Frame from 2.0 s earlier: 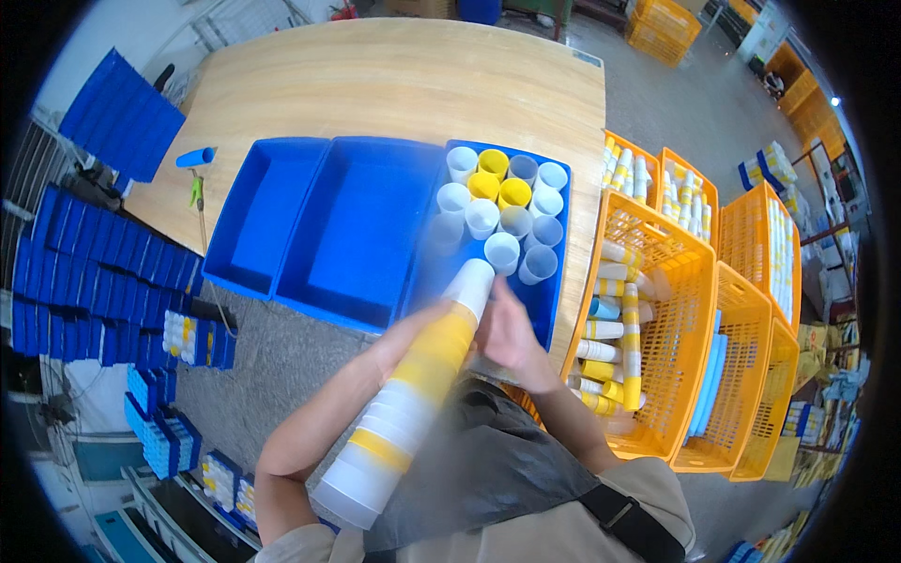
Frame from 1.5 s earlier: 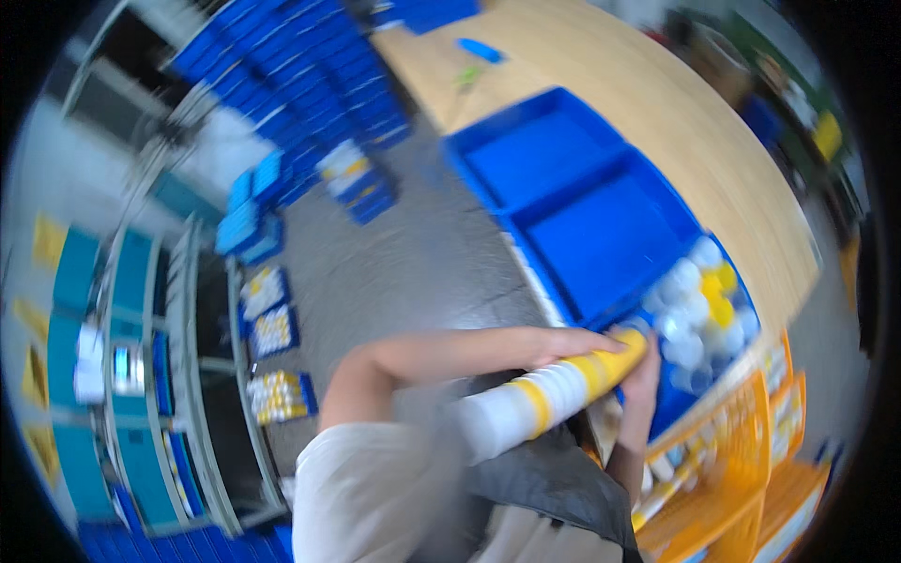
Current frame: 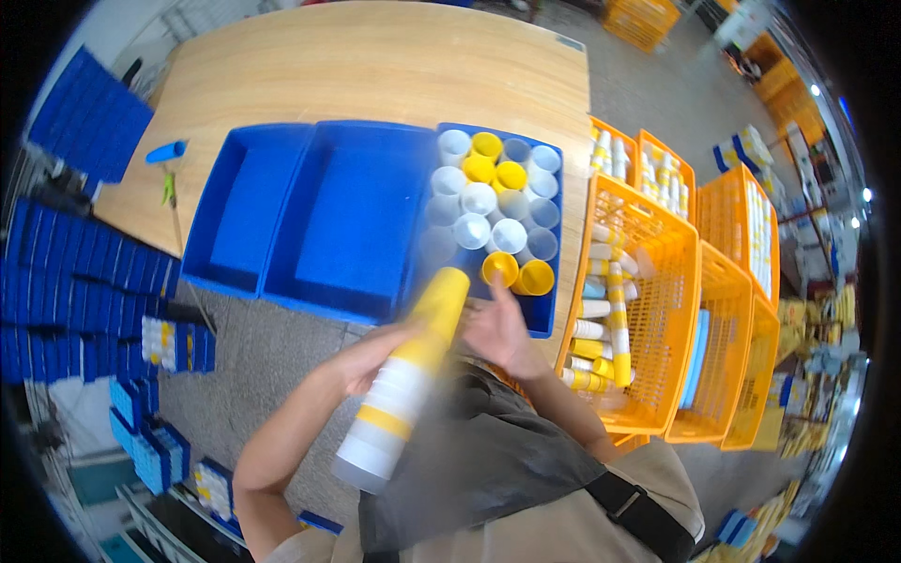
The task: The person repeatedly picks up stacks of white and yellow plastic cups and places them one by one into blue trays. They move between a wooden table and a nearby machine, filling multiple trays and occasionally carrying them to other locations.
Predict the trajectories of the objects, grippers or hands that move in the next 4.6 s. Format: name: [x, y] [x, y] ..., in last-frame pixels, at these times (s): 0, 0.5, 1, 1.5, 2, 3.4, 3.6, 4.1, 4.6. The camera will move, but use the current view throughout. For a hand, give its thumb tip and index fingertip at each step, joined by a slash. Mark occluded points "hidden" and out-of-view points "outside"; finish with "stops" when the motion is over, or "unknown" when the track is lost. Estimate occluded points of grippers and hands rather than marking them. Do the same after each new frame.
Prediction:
stack of white and yellow cups: [404, 380] [405, 385] [379, 392] [397, 390] [423, 389] [390, 415] [367, 405] [389, 285] [325, 198]
translucent cup: hidden [472, 278] [437, 268] stops
left hand: [425, 329]/[436, 343] [403, 367]/[416, 367] [385, 376]/[400, 369] [396, 375]/[414, 372] [406, 388]/[430, 392] [391, 417]/[407, 397] [357, 415]/[380, 395] [355, 341]/[349, 273] [278, 218]/[288, 187]
right hand: [494, 279]/[456, 285] [479, 277]/[453, 276] [446, 336]/[447, 309] [521, 324]/[557, 285] [490, 326]/[489, 301] [447, 310]/[441, 282] [434, 300]/[468, 230] [396, 237]/[375, 248] [374, 154]/[364, 161]

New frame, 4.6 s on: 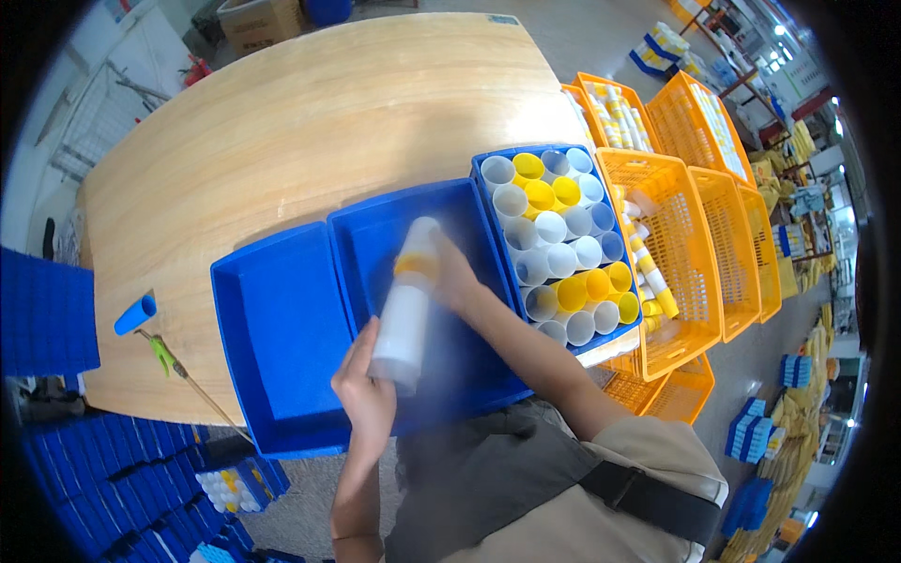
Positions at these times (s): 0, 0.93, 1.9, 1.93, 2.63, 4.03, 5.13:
stack of white and yellow cups: [408, 303] [375, 294] [398, 302] [394, 301] hidden hidden hidden
long striped stack of yellow and white cups: [652, 274] [652, 274] [652, 274] [652, 274] [652, 274] [568, 328] [420, 439]
yellow cup: hidden [405, 223] [440, 205] stops
white cup: hidden hidden [451, 250] [459, 241] [501, 231] stops
left hand: [378, 354]/[376, 317] [351, 320]/[356, 293] [377, 295]/[388, 280] [375, 291]/[384, 278] [404, 284]/[396, 270] [556, 308]/[563, 305] [405, 332]/[450, 333]
right hand: [426, 226]/[406, 235] [388, 242]/[381, 244] [471, 233]/[447, 235] [481, 230]/[455, 231] [611, 278]/[592, 268] [624, 281]/[639, 256] [445, 275]/[415, 293]

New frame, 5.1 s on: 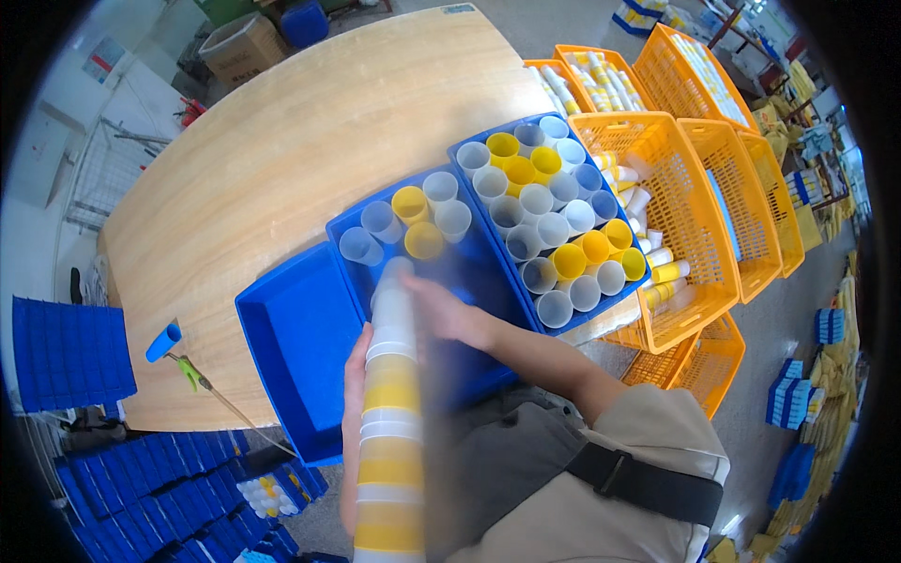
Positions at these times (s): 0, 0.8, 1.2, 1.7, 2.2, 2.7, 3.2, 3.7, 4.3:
long striped stack of yellow and white cups: [390, 422] [416, 416] [404, 425] [398, 430] [421, 419] [417, 434] [408, 441] [406, 438] [436, 406]
white cup: hidden hidden hidden hidden hidden [445, 309] [445, 309] [448, 315] [460, 297]
left hand: [364, 325]/[409, 322] [404, 335]/[445, 342] [388, 358]/[431, 362] [380, 386]/[421, 390] [411, 376]/[438, 383] [399, 402]/[428, 406] [387, 424]/[416, 419] [388, 425]/[418, 410] [397, 413]/[428, 380]
right hand: [407, 268]/[386, 289] [460, 277]/[433, 296] [420, 310]/[405, 331] [409, 337]/[394, 356] [440, 343]/[426, 357] [438, 332]/[420, 349] [423, 347]/[413, 352] [452, 308]/[444, 300] [458, 387]/[432, 367]

